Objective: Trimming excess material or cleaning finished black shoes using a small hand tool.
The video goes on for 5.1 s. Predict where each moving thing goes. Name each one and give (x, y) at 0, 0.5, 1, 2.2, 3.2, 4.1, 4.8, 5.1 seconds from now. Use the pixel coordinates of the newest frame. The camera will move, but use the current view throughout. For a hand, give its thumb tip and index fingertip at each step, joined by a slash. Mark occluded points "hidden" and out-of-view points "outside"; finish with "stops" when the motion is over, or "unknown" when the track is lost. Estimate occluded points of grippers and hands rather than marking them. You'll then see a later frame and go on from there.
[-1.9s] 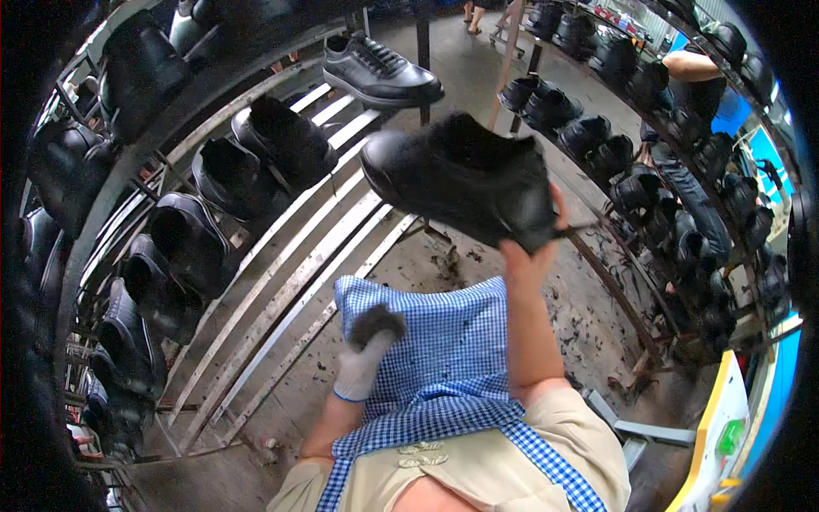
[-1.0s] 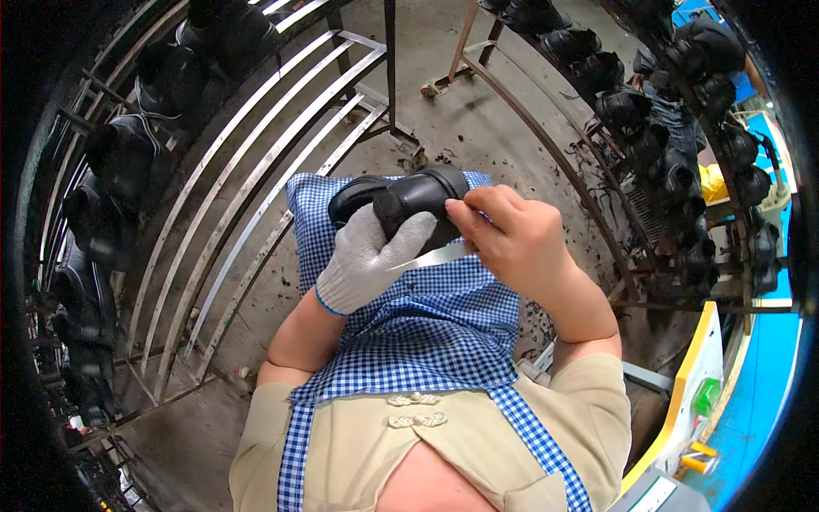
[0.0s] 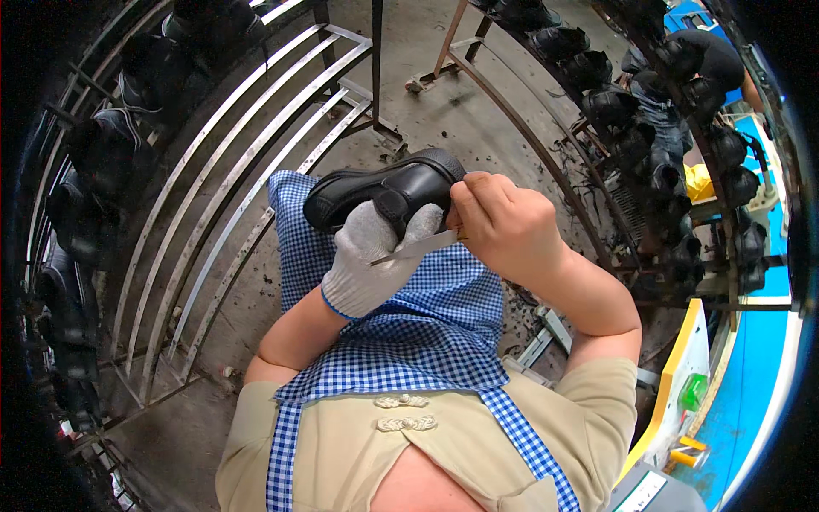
black leather shoe: (386, 192) (427, 205) (417, 182) (369, 159) (404, 173) (387, 263) (410, 306) (428, 302)
small trimming knife: (433, 243) (454, 255) (468, 211) (430, 174) hidden (468, 256) (485, 297) (513, 269)
left hand: (433, 225)/(427, 210) (403, 183)/(438, 177) (428, 228)/(429, 191) (400, 178)/(402, 164) (446, 307)/(434, 283) (421, 250)/(425, 178) (465, 290)/(474, 262) (468, 297)/(474, 269)
right hand: (465, 211)/(460, 188) (466, 205)/(473, 190) (464, 203)/(484, 179) (440, 218)/(437, 178) (468, 245)/(438, 218) (479, 227)/(466, 204) (500, 295)/(503, 276) (499, 286)/(506, 278)

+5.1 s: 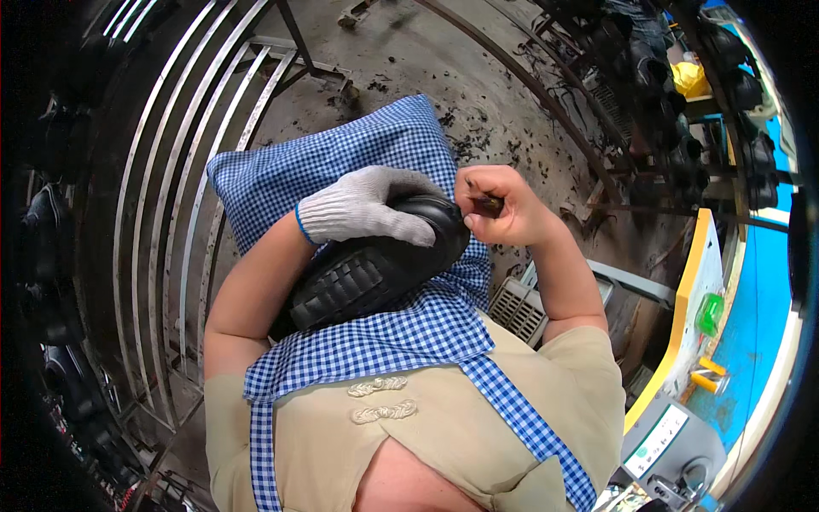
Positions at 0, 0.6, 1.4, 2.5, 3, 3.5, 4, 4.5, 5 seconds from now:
black leather shoe: (377, 266) (331, 147) (353, 98) hidden outside outside outside hidden hidden
black leather shoe: (83, 67) (83, 67) (83, 67) (100, 54) (96, 131) (237, 230) (370, 168) (362, 188) (363, 191)
small trimming knife: (482, 198) (451, 227) (503, 92) hidden hidden hidden (486, 152) (451, 177) (465, 141)
left hand: (429, 247)/(436, 205) (258, 82)/(285, 68) (270, 184)/(279, 133) unknown
right hand: (469, 222)/(475, 211) (432, 239)/(448, 173) (445, 109)/(466, 75) outside (212, 59)/(186, 83) (275, 12)/(259, 31) (456, 173)/(442, 143) (417, 200)/(414, 162) (449, 172)/(450, 159)

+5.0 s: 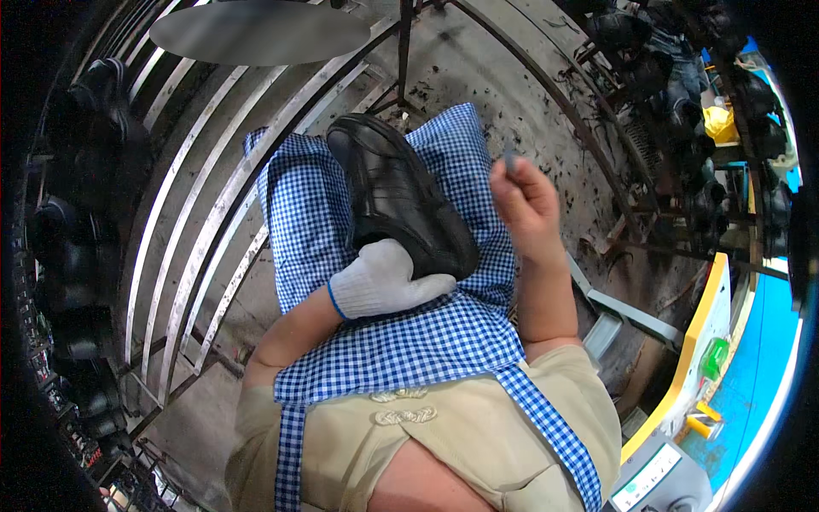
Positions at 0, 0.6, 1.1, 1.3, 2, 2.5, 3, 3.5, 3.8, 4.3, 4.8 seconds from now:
black leather shoe: (403, 198) (415, 201) (427, 202) (433, 198) (455, 145) (397, 208) (389, 263) (409, 278) stops
small trimming knife: (511, 164) (513, 197) (515, 225) (514, 212) (537, 194) (552, 182) (461, 245) (495, 234) (491, 243) (469, 260) (479, 262)
left hand: (447, 286)/(436, 266) (440, 300)/(426, 276) (405, 189)/(423, 182) (413, 187)/(433, 180) (386, 146)/(352, 94) (418, 198)/(413, 108) (449, 242)/(456, 180) (466, 264)/(469, 216) (461, 268)/(466, 214) (467, 269)/(466, 226) (462, 273)/(463, 226)
right hand: (492, 192)/(494, 180) (489, 180)/(490, 162) (479, 224)/(487, 193) (478, 215)/(491, 175) (513, 228)/(465, 203) (510, 196)/(513, 178) (505, 230)/(496, 218) (503, 246)/(505, 227) (503, 252)/(505, 238) (495, 267)/(495, 249) (502, 269)/(503, 254)

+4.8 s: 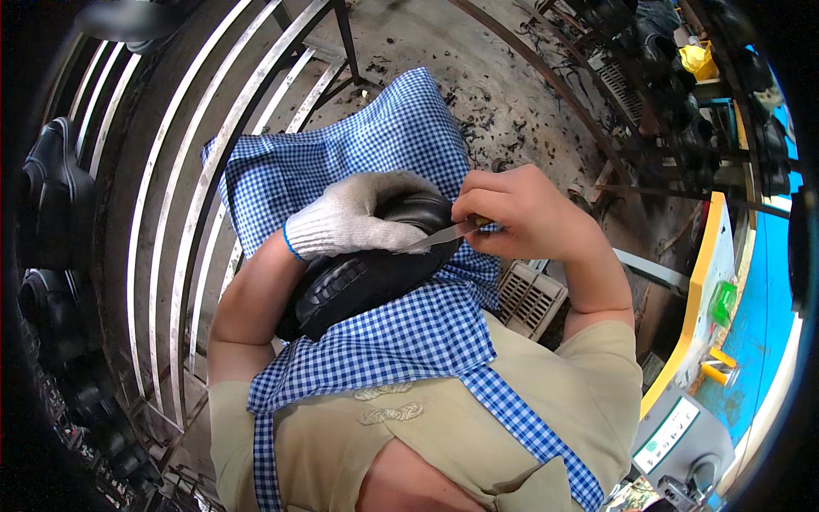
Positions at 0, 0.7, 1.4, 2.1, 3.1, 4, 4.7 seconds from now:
black leather shoe: (374, 266) (375, 269) (376, 270) (318, 167) (379, 177) (146, 68) (99, 106)
black leather shoe: (59, 192) (59, 192) (59, 192) (59, 192) (59, 192) (59, 192) (174, 220)
small trimming knife: (445, 234) (465, 216) (478, 202) (439, 227) (532, 161) outside hidden
left hand: (427, 249)/(426, 196) (429, 250)/(427, 200) (429, 257)/(429, 205) (215, 128)/(243, 88) (251, 185)/(240, 151) unknown
right hand: (473, 238)/(471, 222) (465, 231)/(465, 214) (463, 233)/(470, 223) (424, 241)/(433, 187) (497, 200)/(495, 138) (179, 28)/(179, 23) (275, 216)/(250, 249)

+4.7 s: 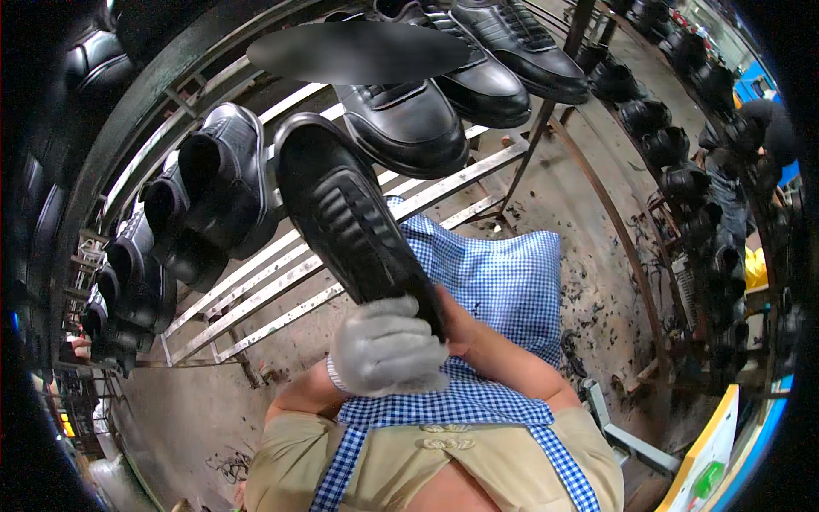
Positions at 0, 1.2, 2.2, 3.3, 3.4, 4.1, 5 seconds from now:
black leather shoe: (358, 230) (441, 320) (465, 335) (529, 287) (531, 285) (515, 289) (522, 279)
small trimming knife: hidden (517, 334) (543, 332) (606, 297) (608, 295) (559, 291) (621, 291)
left hand: (436, 368)/(437, 350) (477, 319)/(484, 259) (490, 345)/(507, 292) (435, 260)/(447, 273) (434, 260)/(446, 276) (507, 273)/(525, 273) (519, 294)/(531, 278)
right hand: (432, 284)/(390, 292) (521, 304)/(505, 289) (525, 342)/(532, 328) (559, 317)/(585, 280) (564, 314)/(587, 281) (522, 321)/(549, 256) (571, 294)/(587, 278)

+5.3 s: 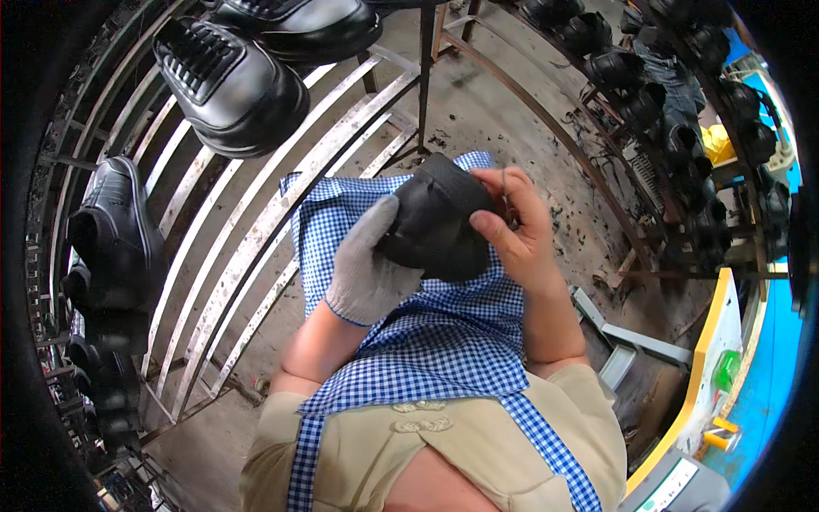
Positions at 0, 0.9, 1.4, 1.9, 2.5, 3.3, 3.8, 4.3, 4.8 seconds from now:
black leather shoe: (435, 220) (420, 170) (410, 169) (399, 176) (455, 194) (199, 264) (149, 196) (151, 208) (151, 208)
black leather shoe: (115, 230) (115, 230) (115, 230) (115, 230) (115, 230) (115, 230) (115, 230) (143, 282) (193, 279)
small trimming knife: (504, 197) (467, 183) (459, 180) (454, 181) (530, 207) hidden hidden (247, 271) hidden
left hand: (390, 206)/(435, 187) (448, 192)/(455, 176) (444, 193)/(445, 175) (439, 194)/(439, 175) (456, 221)/(468, 199) (158, 358)/(162, 275) (115, 276)/(96, 278) (130, 328)/(132, 308) (289, 370)/(256, 383)
right hand: (469, 223)/(479, 173) (487, 233)/(475, 198) (475, 232)/(464, 195) (469, 230)/(457, 193) (490, 214)/(505, 164) (370, 293)/(362, 256) (273, 231)/(268, 210) (256, 291)/(235, 289) (298, 302)/(286, 310)

